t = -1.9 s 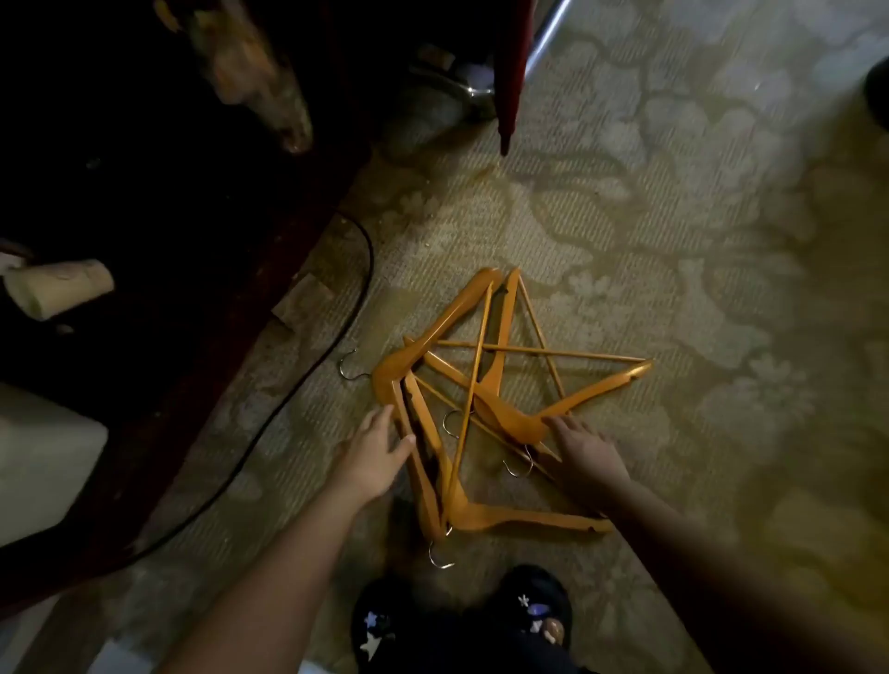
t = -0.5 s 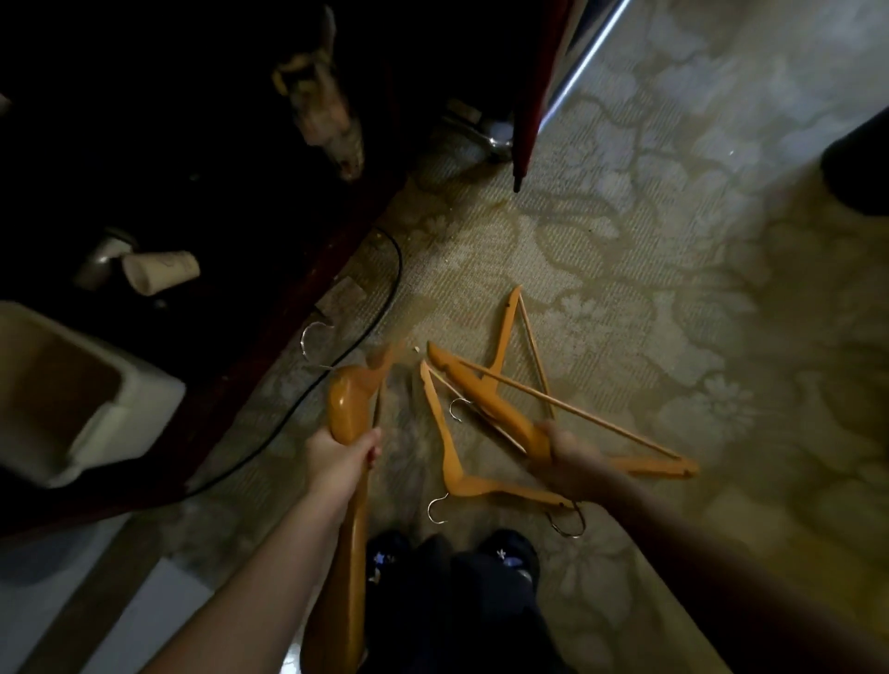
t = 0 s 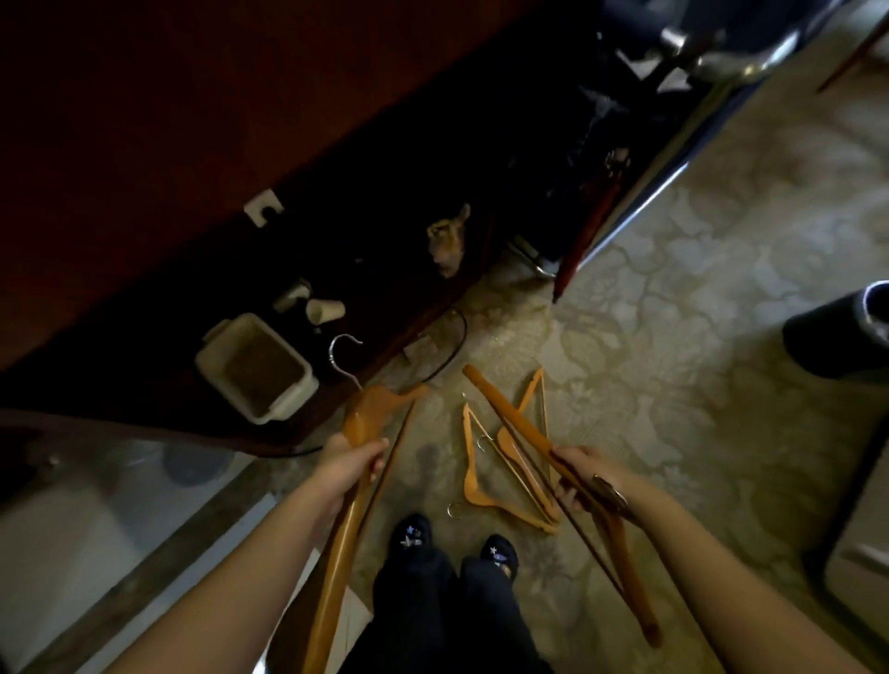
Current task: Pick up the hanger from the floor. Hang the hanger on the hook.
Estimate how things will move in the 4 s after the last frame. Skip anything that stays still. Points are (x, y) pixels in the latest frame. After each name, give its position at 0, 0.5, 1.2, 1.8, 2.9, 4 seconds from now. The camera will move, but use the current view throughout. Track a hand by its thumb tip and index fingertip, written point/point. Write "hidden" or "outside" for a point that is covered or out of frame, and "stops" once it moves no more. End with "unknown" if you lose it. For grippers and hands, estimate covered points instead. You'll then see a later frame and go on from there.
wide-shouldered wooden hanger: (364, 431) (261, 516) outside outside outside outside
slim wooden hanger: (572, 475) (519, 495) (436, 590) outside outside outside
left hand: (387, 444)/(386, 449) (298, 540)/(298, 526) outside outside outside outside
right hand: (548, 447)/(548, 471) (500, 471)/(497, 488) (377, 582)/(380, 595) outside outside outside

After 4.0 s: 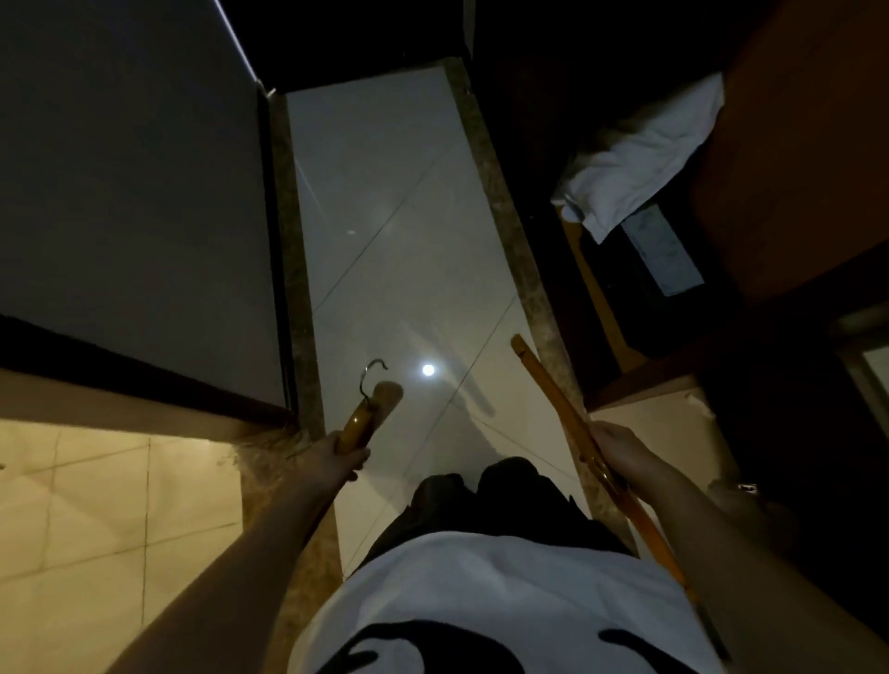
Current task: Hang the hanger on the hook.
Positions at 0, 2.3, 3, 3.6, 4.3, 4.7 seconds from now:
wide-shouldered wooden hanger: (356, 431) (615, 20) outside outside outside outside
slim wooden hanger: (594, 456) (709, 73) outside outside hidden hidden
left hand: (365, 453)/(357, 446) (592, 44)/(623, 22) outside outside outside outside
right hand: (592, 426)/(578, 449) (723, 49)/(717, 45) outside outside unknown

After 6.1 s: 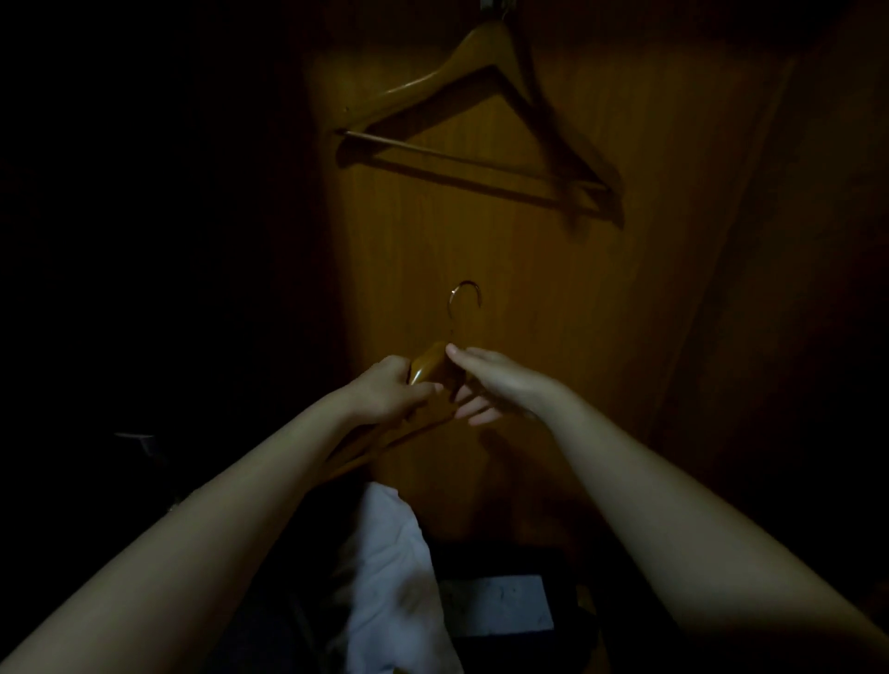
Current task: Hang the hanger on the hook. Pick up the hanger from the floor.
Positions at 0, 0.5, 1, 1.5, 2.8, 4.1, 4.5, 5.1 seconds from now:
wide-shouldered wooden hanger: (433, 367) (454, 422) (493, 325) (566, 173) (497, 49) (486, 73) hidden hidden
left hand: (440, 385)/(428, 396) (452, 429)/(458, 414) (454, 356)/(453, 298) (491, 238)/(507, 182) (435, 89)/(438, 47) (488, 335)/(494, 318) (478, 574)/(482, 575) outside
right hand: (443, 348)/(451, 354) (444, 372)/(464, 356) (501, 293)/(501, 314) (583, 143)/(569, 170) (523, 81)/(525, 22) (545, 334)/(547, 305) (572, 617)/(576, 603) outside

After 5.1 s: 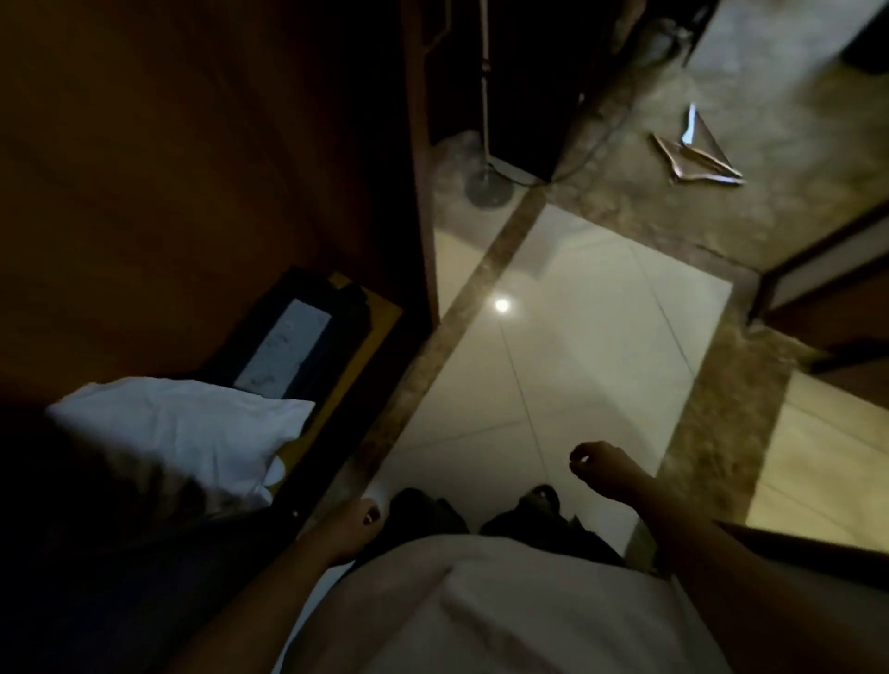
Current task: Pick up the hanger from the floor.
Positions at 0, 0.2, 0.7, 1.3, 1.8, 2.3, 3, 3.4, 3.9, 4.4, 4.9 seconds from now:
left hand: (382, 516)/(382, 527) (438, 516)/(433, 532) (569, 418)/(562, 424) (577, 298)/(577, 306) (686, 184)/(685, 192) (718, 128)/(711, 140) (803, 22)/(793, 35) (802, 18)/(800, 26) (809, 23)/(815, 24) (729, 116)/(720, 124) (688, 154)/(675, 158)
right hand: (570, 463)/(572, 462) (652, 514)/(649, 517) (760, 543)/(749, 545) (764, 282)/(749, 288) (836, 298)/(821, 310) outside/(872, 135) outside outside (882, 5)/(874, 16) (773, 112)/(768, 118) (707, 151)/(705, 150)

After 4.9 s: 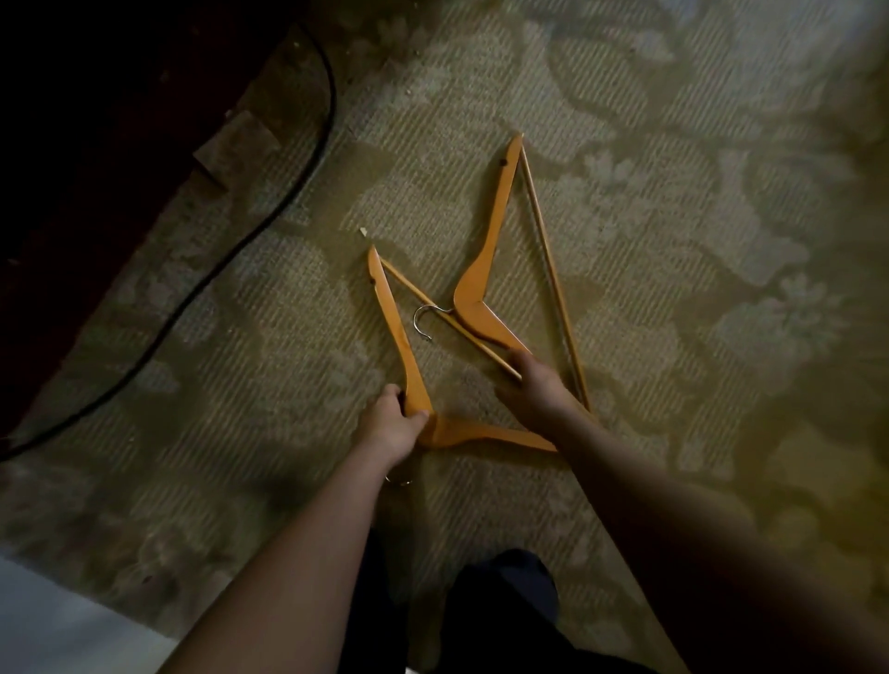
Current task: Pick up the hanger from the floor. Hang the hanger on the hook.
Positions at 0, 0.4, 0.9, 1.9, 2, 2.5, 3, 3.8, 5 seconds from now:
slim wooden hanger: (432, 427) (427, 427) (426, 438) (383, 452) (356, 460) hidden hidden hidden hidden
slim wooden hanger: (474, 304) (473, 303) (462, 342) (532, 387) (546, 379) hidden hidden hidden hidden
left hand: (425, 406)/(404, 387) (426, 401)/(408, 381) (424, 377)/(413, 362) (401, 568)/(426, 495) (396, 548)/(406, 522) unknown
right hand: (495, 387)/(504, 356) (482, 362)/(501, 311) (482, 375)/(492, 352) (506, 436)/(511, 416) (518, 437)/(525, 413) unknown

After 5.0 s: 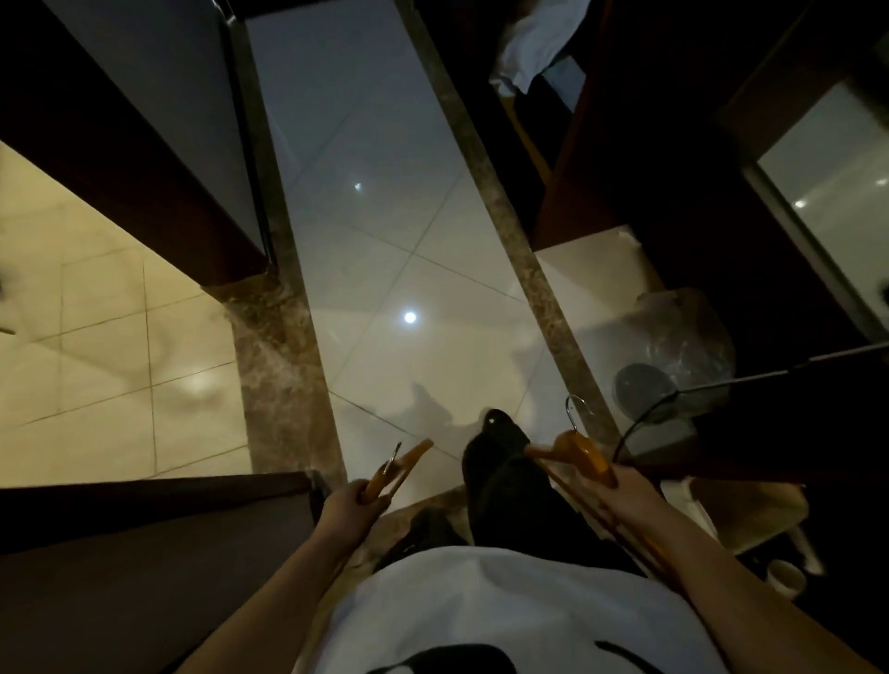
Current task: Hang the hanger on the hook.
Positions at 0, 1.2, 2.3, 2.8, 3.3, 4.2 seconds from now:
slim wooden hanger: (381, 482) (339, 194) (324, 26) outside outside outside
slim wooden hanger: (583, 456) (505, 147) outside outside outside outside
left hand: (388, 499)/(384, 498) (347, 200)/(343, 208) (332, 29)/(330, 41) outside outside outside
right hand: (577, 473)/(576, 485) (504, 160)/(505, 165) outside outside/(468, 1) outside outside

